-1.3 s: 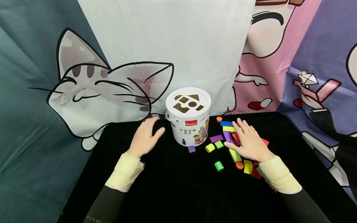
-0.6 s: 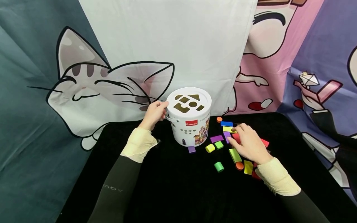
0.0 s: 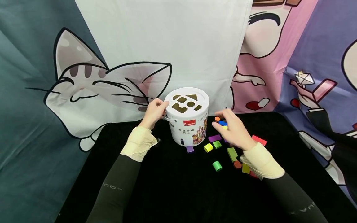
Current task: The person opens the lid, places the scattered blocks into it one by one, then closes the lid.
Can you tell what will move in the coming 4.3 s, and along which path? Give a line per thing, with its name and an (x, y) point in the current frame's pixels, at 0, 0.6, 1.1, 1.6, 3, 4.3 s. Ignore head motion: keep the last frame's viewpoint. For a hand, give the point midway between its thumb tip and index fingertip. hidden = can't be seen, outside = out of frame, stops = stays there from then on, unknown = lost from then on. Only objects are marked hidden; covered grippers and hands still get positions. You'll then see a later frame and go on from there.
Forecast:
white toy bucket: (188, 124) (188, 124) (188, 124) (186, 124) (160, 142) (156, 153)
white shape-sorter lid: (187, 102) (187, 102) (186, 103) (185, 103) (154, 122) (151, 136)
left hand: (166, 104) (164, 103) (165, 106) (162, 94) (136, 115) (124, 124)
right hand: (214, 119) (206, 99) (204, 101) (201, 108) (174, 126) (172, 124)

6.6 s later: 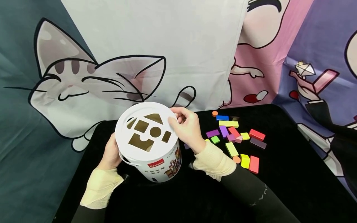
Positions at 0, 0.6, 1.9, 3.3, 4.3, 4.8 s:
white shape-sorter lid: (147, 131) (168, 131) (296, 136) (295, 146) stops
right hand: (168, 115) (185, 109) (306, 134) (250, 149) (211, 165) (208, 165)

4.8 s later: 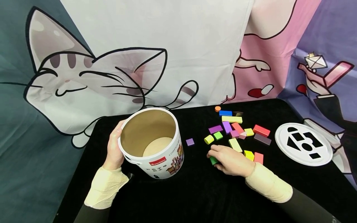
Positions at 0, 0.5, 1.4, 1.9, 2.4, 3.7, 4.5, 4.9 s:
green cylinder block: (214, 160) (202, 143) (160, 117) (150, 121) hidden hidden hidden hidden
right hand: (211, 162) (198, 146) (155, 118) (141, 122) (153, 120) (189, 136) (188, 146) (189, 146)

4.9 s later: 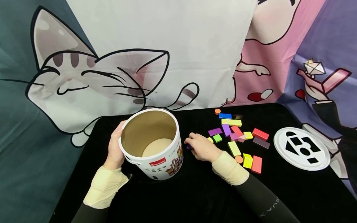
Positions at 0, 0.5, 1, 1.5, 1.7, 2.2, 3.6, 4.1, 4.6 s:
purple cube block: (189, 147) (189, 146) (189, 146) (190, 137) (188, 125) (172, 114) hidden hidden hidden
right hand: (188, 148) (188, 147) (188, 147) (188, 138) (186, 126) (168, 114) (148, 126) (165, 123) (190, 128)

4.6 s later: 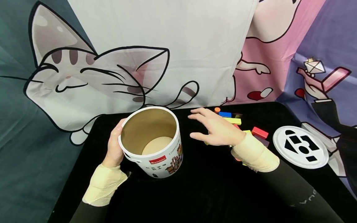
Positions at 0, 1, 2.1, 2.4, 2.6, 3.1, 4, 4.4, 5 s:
yellow cylinder block: hidden (208, 143) (191, 114) (179, 109) (170, 111) (148, 120) hidden hidden (162, 146)
right hand: (190, 127) (207, 146) (185, 116) (173, 110) (164, 111) (142, 121) (130, 128) (134, 132) (165, 127)

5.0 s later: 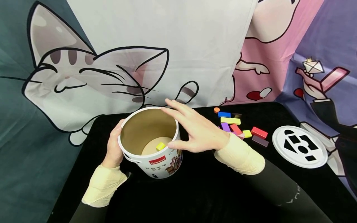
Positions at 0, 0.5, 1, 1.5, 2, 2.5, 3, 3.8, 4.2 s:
yellow triangular block: hidden hidden hidden (247, 161) (247, 161) (246, 161) (249, 156) (216, 126) (193, 114)
right hand: (165, 127) (202, 129) (231, 153) (245, 162) (245, 163) (245, 162) (247, 157) (214, 127) (191, 115)

